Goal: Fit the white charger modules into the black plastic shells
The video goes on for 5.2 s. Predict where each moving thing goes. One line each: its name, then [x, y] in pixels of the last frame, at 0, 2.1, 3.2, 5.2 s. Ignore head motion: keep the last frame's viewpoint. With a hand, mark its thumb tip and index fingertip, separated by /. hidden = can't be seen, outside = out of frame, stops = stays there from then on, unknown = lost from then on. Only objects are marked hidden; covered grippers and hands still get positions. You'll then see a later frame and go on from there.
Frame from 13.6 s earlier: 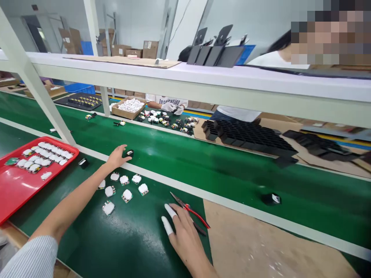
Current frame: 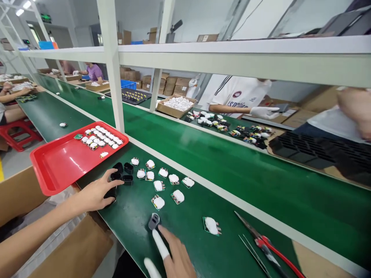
black plastic shell: [154, 222] hidden hidden [191, 236]
left hand: [112, 197]/[122, 183] [106, 178]/[114, 171] [106, 164]/[106, 156] [208, 242]/[215, 241]
right hand: [154, 254]/[152, 232] outside outside outside/[266, 267]

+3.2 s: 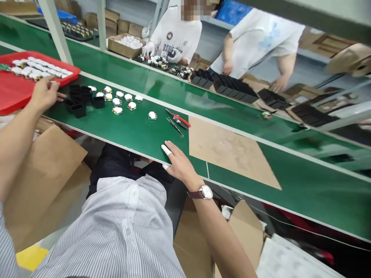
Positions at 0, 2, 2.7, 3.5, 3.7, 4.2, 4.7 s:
white charger module: [152, 116] [152, 116] [152, 116] [157, 119] [158, 116] [164, 104] [156, 100]
left hand: [61, 77]/[58, 75] [152, 115]/[155, 110] [148, 120]/[154, 105] [148, 122]/[155, 107] [146, 117]/[155, 103] [149, 120]/[154, 107] [149, 120]/[153, 111]
right hand: [168, 162]/[163, 144] [177, 126]/[176, 110] [160, 122]/[158, 106] [163, 121]/[158, 111] [163, 118]/[159, 108] [169, 112]/[168, 95] [161, 113]/[161, 92]

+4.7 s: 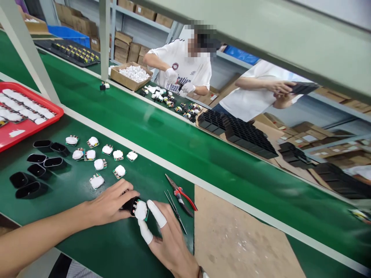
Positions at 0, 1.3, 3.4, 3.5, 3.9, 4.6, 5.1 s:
white charger module: [140, 210] hidden [184, 153] stops
black plastic shell: [130, 205] [139, 206] [182, 155] stops
white charger module: [132, 155] [132, 155] [149, 188] [152, 190] [151, 196] [147, 203] [143, 204]
black plastic shell: [30, 191] [30, 191] hidden [121, 188] [127, 191] [132, 194] [135, 197]
left hand: [132, 210]/[140, 196] [131, 208]/[136, 207] unknown
right hand: [148, 218]/[148, 199] [143, 214]/[136, 202] [147, 199]/[153, 192] [150, 200]/[153, 191] [153, 207]/[156, 187] [155, 211]/[150, 197] [151, 212]/[146, 194]

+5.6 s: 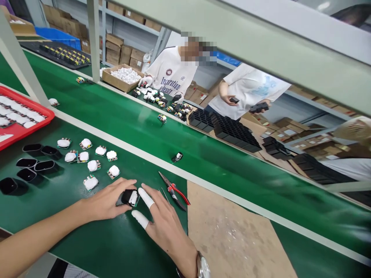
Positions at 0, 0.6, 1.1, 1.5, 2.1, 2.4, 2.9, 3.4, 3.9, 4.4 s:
white charger module: [133, 198] [131, 200] [136, 200] [135, 201] [138, 204] [135, 199] [130, 201] [124, 192] [125, 192] [126, 196]
black plastic shell: [129, 198] [125, 199] [130, 200] [129, 201] [132, 203] [129, 198] [125, 202] [121, 194] [122, 195] [123, 198]
metal tweezers: [166, 197] [166, 197] [166, 197] [166, 197] [166, 197] [166, 197] [162, 202] [139, 203] stops
left hand: [128, 204]/[138, 183] [127, 206]/[136, 185] [130, 206]/[138, 190] [129, 204]/[138, 189] [128, 205]/[138, 190] [127, 202]/[136, 186] [129, 206]/[135, 194] [132, 198]/[131, 182] [133, 199]/[132, 181] [134, 202]/[133, 184]
right hand: [141, 209]/[137, 190] [135, 211]/[134, 197] [142, 206]/[137, 196] [143, 206]/[136, 202] [149, 202]/[145, 206] [153, 202]/[146, 193] [169, 212]/[162, 203] [152, 219]/[145, 205] [151, 219]/[141, 213] [153, 226]/[142, 223]

